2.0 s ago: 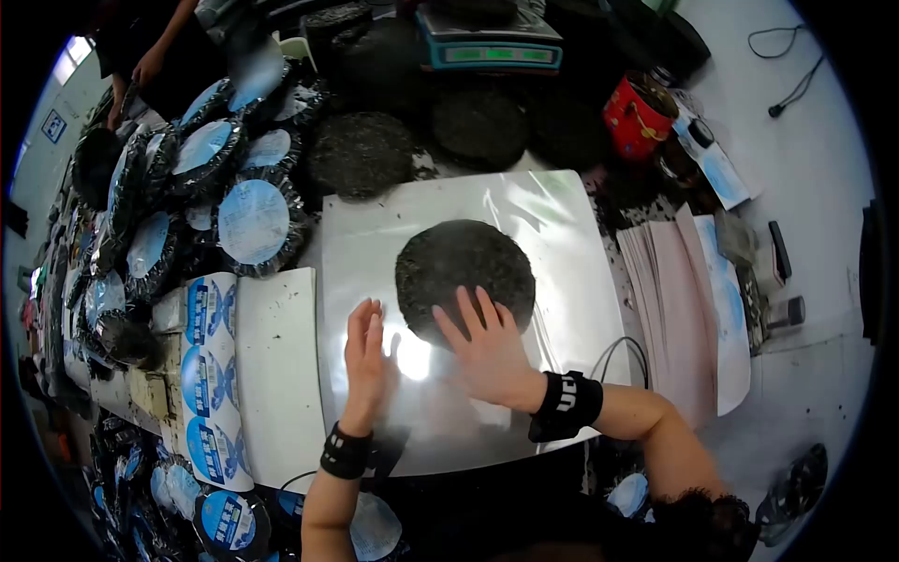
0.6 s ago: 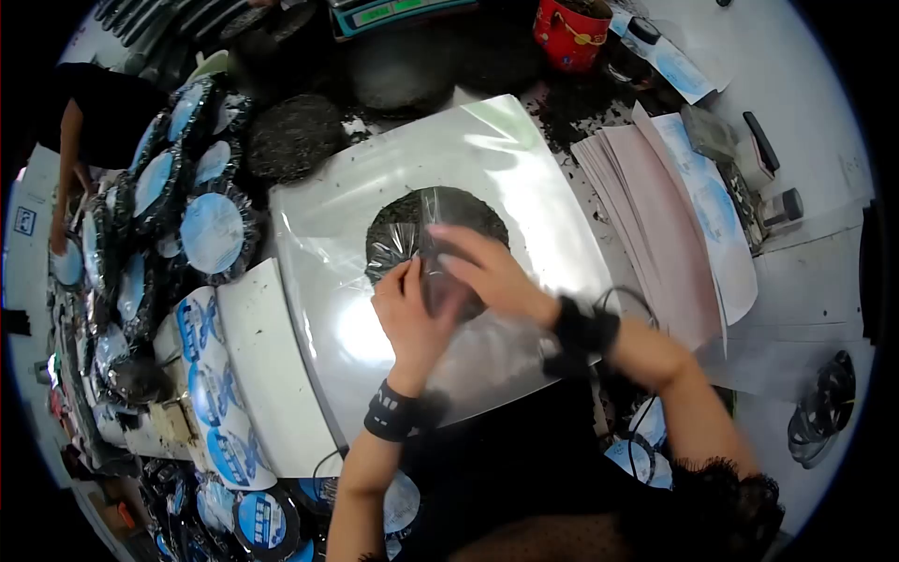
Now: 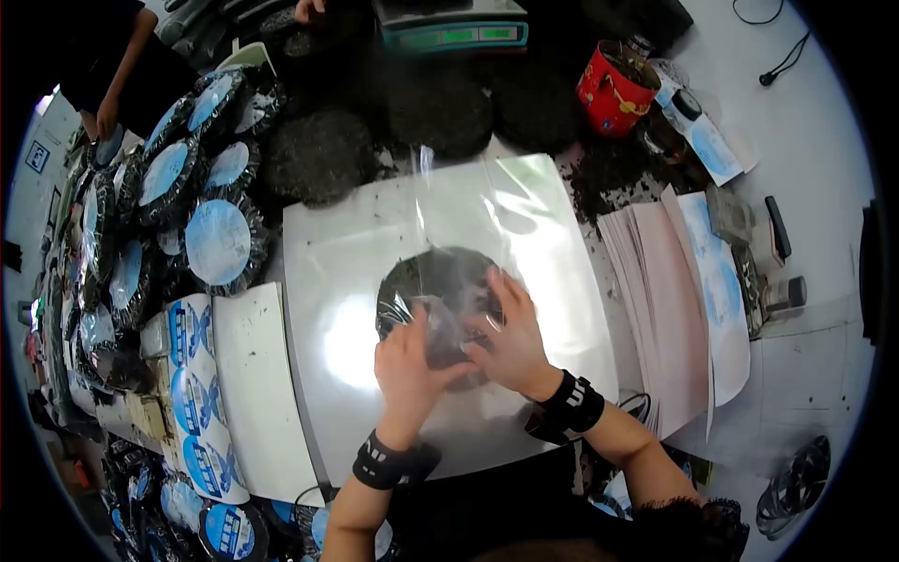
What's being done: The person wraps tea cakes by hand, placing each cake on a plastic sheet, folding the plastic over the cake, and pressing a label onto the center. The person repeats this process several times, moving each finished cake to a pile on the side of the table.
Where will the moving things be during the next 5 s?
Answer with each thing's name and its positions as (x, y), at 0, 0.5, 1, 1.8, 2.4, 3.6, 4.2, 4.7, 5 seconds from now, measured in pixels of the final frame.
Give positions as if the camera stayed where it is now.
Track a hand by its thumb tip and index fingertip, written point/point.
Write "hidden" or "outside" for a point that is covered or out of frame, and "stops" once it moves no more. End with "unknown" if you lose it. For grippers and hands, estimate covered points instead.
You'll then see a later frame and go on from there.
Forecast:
dark round tea cake: (442, 315) (436, 303) (443, 330) (476, 329) (506, 326) (460, 327) (432, 333) (244, 301) (61, 224)
clear plastic sheet: (447, 295) (442, 303) (445, 328) (464, 330) (486, 328) (457, 327) (433, 333) (245, 301) (61, 224)
round blue label: hidden hidden hidden (720, 288) (720, 289) (466, 331) (427, 333) (236, 293) (55, 223)
left hand: (473, 368)/(425, 314) (469, 353)/(439, 302) (461, 347)/(457, 311) (479, 351)/(470, 305) (475, 351)/(470, 304) (491, 370)/(478, 328) (395, 347)/(369, 321) (206, 332)/(210, 323) (149, 287)/(156, 275)
right hand: (466, 341)/(474, 293) (452, 342)/(450, 300) (440, 332)/(436, 296) (720, 287)/(721, 293) (720, 299)/(726, 300) (495, 392)/(485, 354) (405, 372)/(390, 312) (374, 180)/(340, 130) (390, 156)/(363, 119)

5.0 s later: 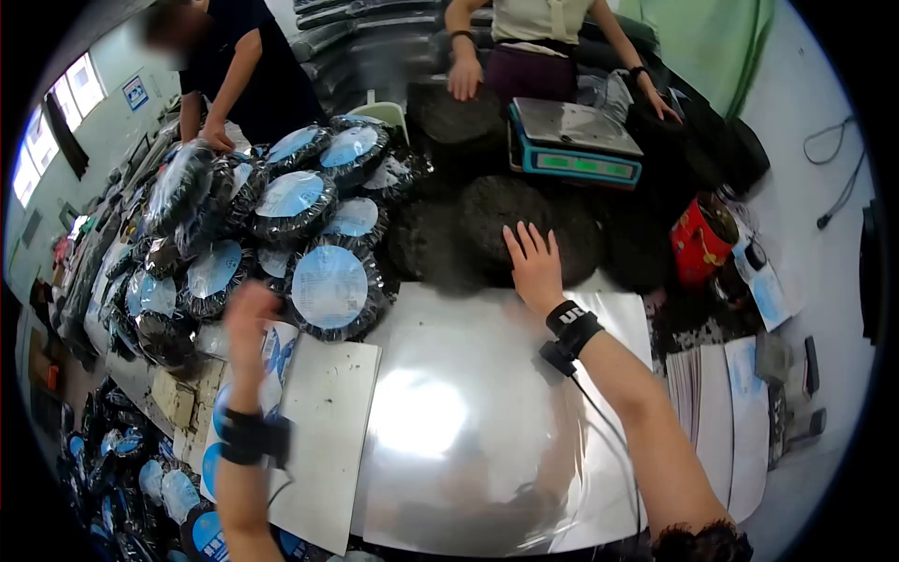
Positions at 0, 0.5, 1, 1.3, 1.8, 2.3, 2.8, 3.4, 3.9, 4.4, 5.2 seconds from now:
dark round tea cake: (504, 219) (538, 400) (532, 422) (530, 423) (538, 421) (537, 418) (535, 420) (530, 425) (536, 431) stops
clear plastic sheet: (499, 419) (499, 419) (499, 419) (500, 427) (507, 419) (505, 415) (514, 403) (508, 428) (489, 425) (489, 431) (494, 419)
left hand: (261, 303)/(270, 294) (486, 385)/(472, 360) (495, 425)/(479, 385) (413, 541)/(413, 533) (529, 487)/(511, 438) (532, 464)/(527, 433) (541, 456)/(517, 395) (539, 434)/(541, 406) (553, 461)/(553, 409) (552, 453)/(554, 405) (560, 457)/(557, 407)
right hand: (517, 268)/(507, 229) (593, 414)/(616, 373) (505, 466)/(517, 407) (502, 467)/(515, 409) (503, 460)/(528, 402) (530, 451)/(546, 416) (539, 435)/(556, 415) (564, 405)/(568, 384) (544, 443)/(549, 439) (731, 373)/(741, 369) (732, 372)/(745, 368)

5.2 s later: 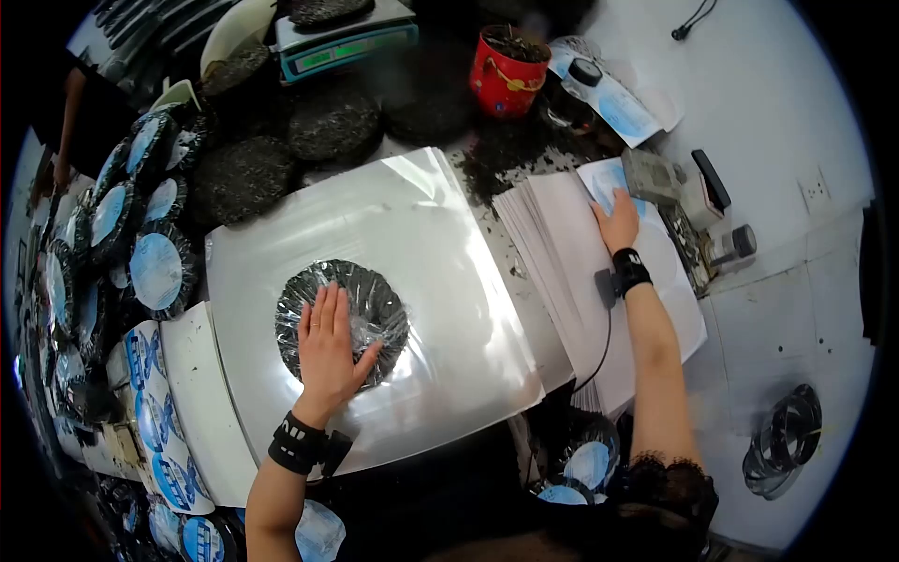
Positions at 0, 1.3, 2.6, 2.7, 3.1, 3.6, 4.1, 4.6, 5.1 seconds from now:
dark round tea cake: (242, 180) (242, 180) (330, 308) (334, 316) (336, 312) (336, 312) (340, 313) (333, 314) (333, 318)
clear plastic sheet: hidden hidden (353, 324) (353, 324) (353, 324) (354, 331) (356, 324) (350, 301) (363, 306)
round blue label: (611, 188) (317, 321) hidden hidden hidden hidden hidden hidden hidden
left hand: (376, 343)/(341, 292) (294, 328)/(269, 312) (291, 299)/(271, 271) (297, 314)/(280, 288) (270, 349)/(252, 325) (285, 444)/(281, 444) (325, 349)/(320, 318) (352, 345)/(307, 307) (350, 343)/(316, 285)
right hand: (597, 199)/(614, 191) (305, 363)/(288, 311) (351, 270)/(365, 247) (354, 279)/(369, 257) (327, 378)/(312, 311) (330, 377)/(311, 309) (405, 394)/(427, 340) (343, 317)/(347, 292) (322, 318)/(323, 270)

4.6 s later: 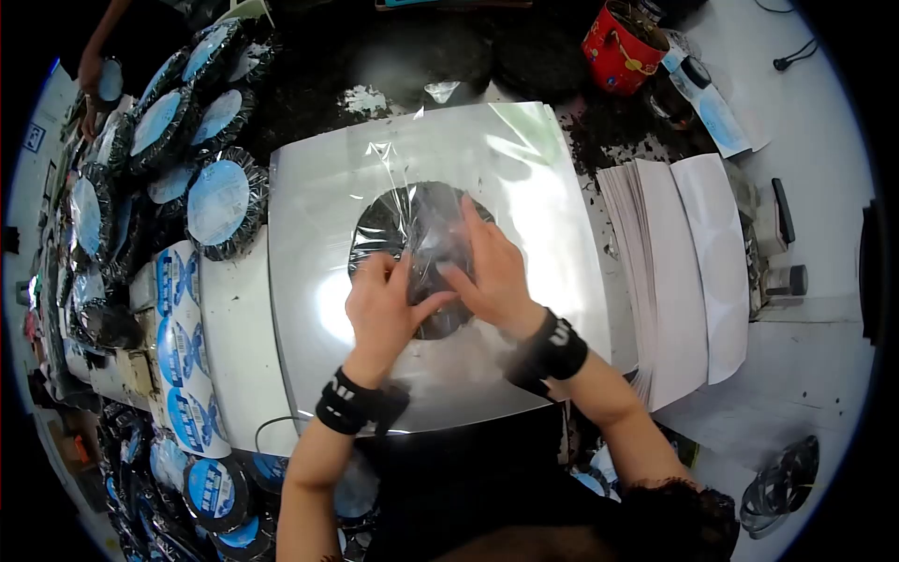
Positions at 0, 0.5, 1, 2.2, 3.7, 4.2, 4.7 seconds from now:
dark round tea cake: (426, 259) (412, 252) (431, 268) (469, 274) (427, 268) (428, 268) (322, 266)
clear plastic sheet: (428, 246) (440, 254) (427, 276) (408, 271) (423, 281) (427, 281) (335, 285)
round blue label: hidden hidden hidden (767, 326) (429, 263) (426, 271) (325, 277)
left hand: (443, 297)/(400, 246) (436, 294)/(411, 223) (439, 278)/(423, 216) (454, 274)/(447, 226) (471, 302)/(466, 259) (367, 277)/(338, 245) (244, 269)/(255, 263)
right hand: (443, 265)/(452, 238) (419, 262)/(427, 208) (429, 263)/(434, 215) (718, 280)/(716, 280) (484, 339)/(464, 254) (389, 315)/(377, 249) (513, 71)/(507, 32)

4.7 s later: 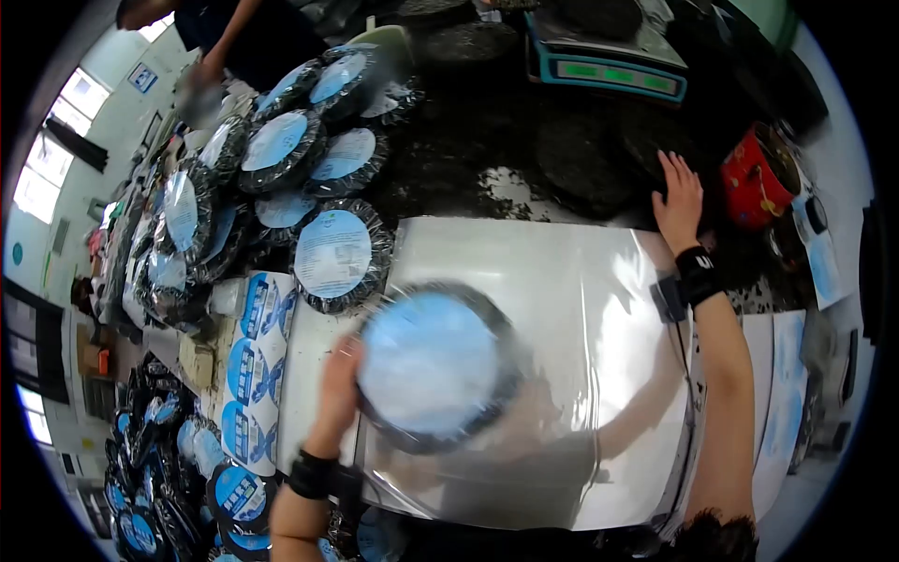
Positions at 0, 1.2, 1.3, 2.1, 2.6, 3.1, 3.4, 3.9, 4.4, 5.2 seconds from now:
dark round tea cake: (660, 148) (536, 386) (537, 389) (536, 384) (530, 384) (530, 384) (531, 393) (542, 397) stops
clear plastic sheet: (531, 372) (531, 372) (525, 377) (526, 373) (525, 348) (533, 369) (519, 371) (499, 361) stops
round blue label: (783, 421) (783, 421) (783, 421) (783, 421) (783, 421) (783, 421) (783, 421) (783, 421) (780, 417) (684, 407)
left hand: (351, 343)/(362, 335) (449, 406)/(442, 370) (405, 476)/(413, 465) (509, 409)/(518, 387) (539, 432)/(526, 377) (540, 426)/(530, 348) (536, 403)/(546, 362) (552, 422)/(561, 371) (547, 418)/(561, 370) (556, 416)/(559, 371)
right hand: (659, 192)/(663, 150) (494, 438)/(522, 368) (496, 436)/(523, 367) (555, 477)/(592, 441) (552, 410)/(575, 364) (538, 389)/(572, 330) (562, 368)/(581, 330) (551, 400)/(553, 395) (785, 431)/(787, 432) (718, 440)/(738, 416)

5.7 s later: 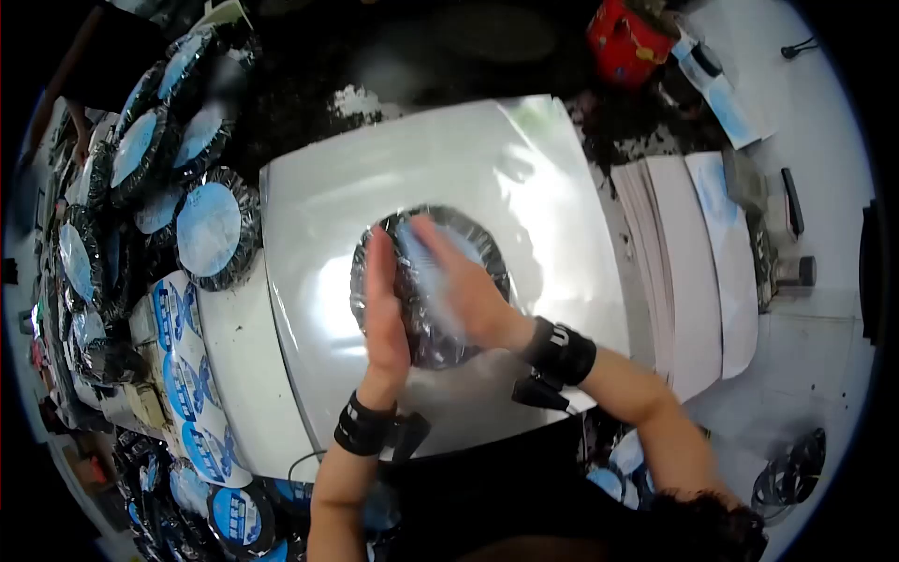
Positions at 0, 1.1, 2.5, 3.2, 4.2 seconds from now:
dark round tea cake: hidden (432, 231) (445, 291) (442, 284) (430, 295)
clear plastic sheet: hidden (436, 289) (445, 307) (444, 270) (430, 294)
left hand: (411, 300)/(386, 234) (250, 320)/(271, 306) (456, 357)/(417, 309) (450, 334)/(410, 274) (420, 295)/(403, 246)
right hand: (421, 289)/(419, 226) (465, 314)/(433, 271) (424, 333)/(421, 263) (457, 325)/(467, 292) (409, 296)/(417, 259)

